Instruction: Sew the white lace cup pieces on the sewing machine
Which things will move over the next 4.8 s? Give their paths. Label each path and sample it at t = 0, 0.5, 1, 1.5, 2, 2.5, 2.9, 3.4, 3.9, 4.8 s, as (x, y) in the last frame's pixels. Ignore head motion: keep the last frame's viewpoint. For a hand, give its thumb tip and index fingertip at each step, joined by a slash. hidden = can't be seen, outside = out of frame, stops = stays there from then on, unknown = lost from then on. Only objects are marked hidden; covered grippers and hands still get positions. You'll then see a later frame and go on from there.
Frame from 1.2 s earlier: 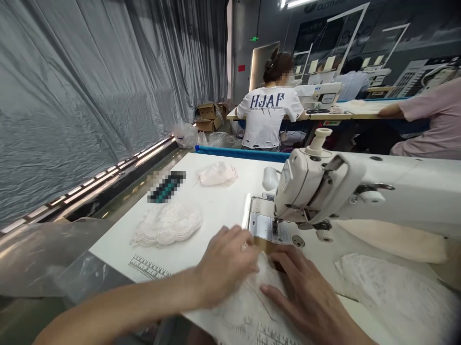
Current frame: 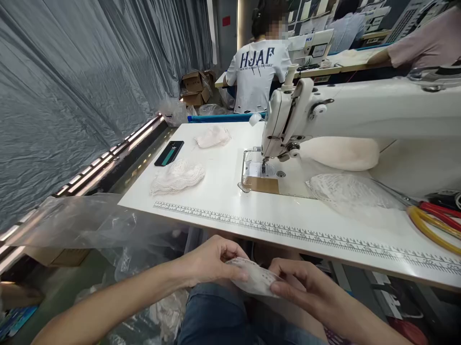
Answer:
white lace cup piece: (254, 278) (258, 295) (261, 296) (260, 289) (257, 286) (259, 282) (263, 284) (270, 287) (278, 309) (246, 223)
left hand: (256, 282)/(253, 271) (260, 277)/(257, 290) (263, 299)/(260, 292) (259, 291)/(257, 286) (258, 305)/(258, 289) (256, 278)/(255, 277) (268, 284)/(261, 281) (274, 284)/(269, 280) (282, 289)/(273, 282) (263, 199)/(256, 200)
right hand: (267, 280)/(274, 295) (275, 311)/(279, 319) (269, 299)/(282, 316) (265, 290)/(278, 305) (268, 286)/(281, 305) (262, 283)/(275, 298) (264, 284)/(277, 298) (278, 292)/(288, 301) (302, 295)/(286, 278) (280, 217)/(266, 218)

